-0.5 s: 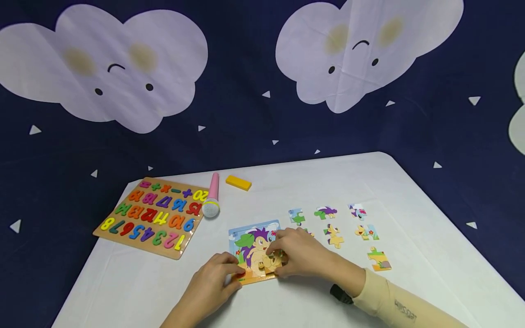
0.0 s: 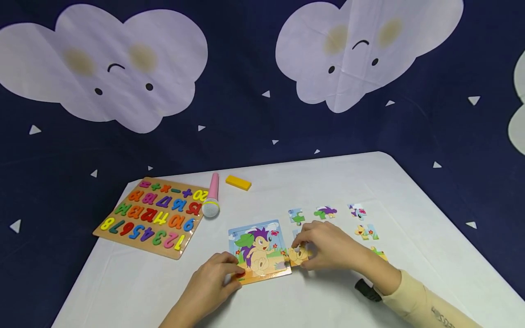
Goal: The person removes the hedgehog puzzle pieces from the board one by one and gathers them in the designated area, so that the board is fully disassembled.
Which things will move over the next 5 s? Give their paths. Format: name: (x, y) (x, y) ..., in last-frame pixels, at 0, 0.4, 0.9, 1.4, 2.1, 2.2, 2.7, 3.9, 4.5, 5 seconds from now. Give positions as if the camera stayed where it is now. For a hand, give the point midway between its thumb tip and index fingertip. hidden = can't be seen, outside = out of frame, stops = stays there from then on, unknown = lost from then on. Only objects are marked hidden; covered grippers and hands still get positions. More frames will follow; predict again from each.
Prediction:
tan hedgehog body puzzle piece: (298, 256) (320, 251) (341, 258) (345, 263) (345, 264) (345, 264) (345, 264) hidden (346, 264) (346, 264)
right hand: (300, 259) (321, 255) (340, 260) (344, 266) (345, 268) (345, 268) (344, 267) (275, 254) (249, 265) (243, 270)

